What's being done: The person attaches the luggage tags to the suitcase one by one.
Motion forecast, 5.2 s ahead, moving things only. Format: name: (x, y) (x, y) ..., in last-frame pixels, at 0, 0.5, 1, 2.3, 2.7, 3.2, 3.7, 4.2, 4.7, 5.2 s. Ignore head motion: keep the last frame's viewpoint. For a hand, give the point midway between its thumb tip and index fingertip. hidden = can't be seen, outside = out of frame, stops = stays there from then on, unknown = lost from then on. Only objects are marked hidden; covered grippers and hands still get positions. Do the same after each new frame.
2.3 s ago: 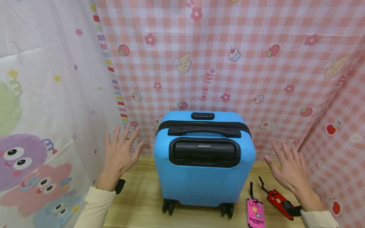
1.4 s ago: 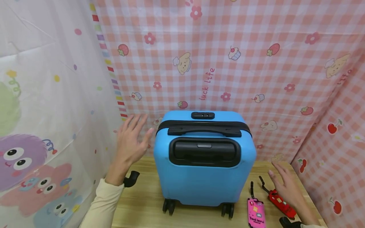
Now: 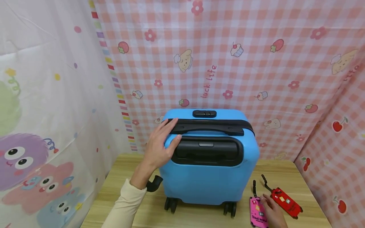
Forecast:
pink luggage tag: (259, 212) (259, 212) (258, 212) (261, 213) (261, 212) (262, 209) (263, 197) (267, 182) (274, 170) (272, 165)
right hand: (258, 190) (261, 191) (257, 196) (256, 199) (252, 198) (257, 192) (260, 179) (266, 164) (271, 152) (269, 147)

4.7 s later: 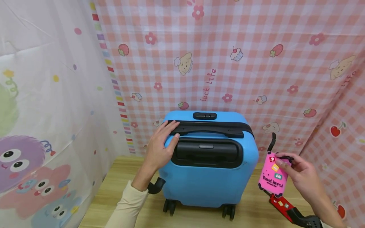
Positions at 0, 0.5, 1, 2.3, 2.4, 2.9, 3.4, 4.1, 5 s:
pink luggage tag: (274, 174) (273, 170) (260, 169) (226, 181) (223, 180) (212, 171) (207, 161) (209, 157) (206, 159)
right hand: (271, 156) (269, 150) (255, 151) (216, 158) (213, 157) (202, 148) (198, 141) (201, 136) (201, 138)

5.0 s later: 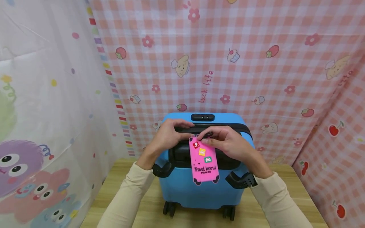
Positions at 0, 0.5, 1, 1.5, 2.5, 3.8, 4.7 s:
pink luggage tag: (204, 160) (202, 160) (198, 158) (196, 157) (193, 157) (191, 154) (190, 156)
left hand: (193, 129) (192, 125) (191, 122) (191, 118) (191, 120) (190, 121) (192, 125)
right hand: (198, 139) (199, 137) (197, 137) (194, 138) (195, 139) (195, 127) (194, 126)

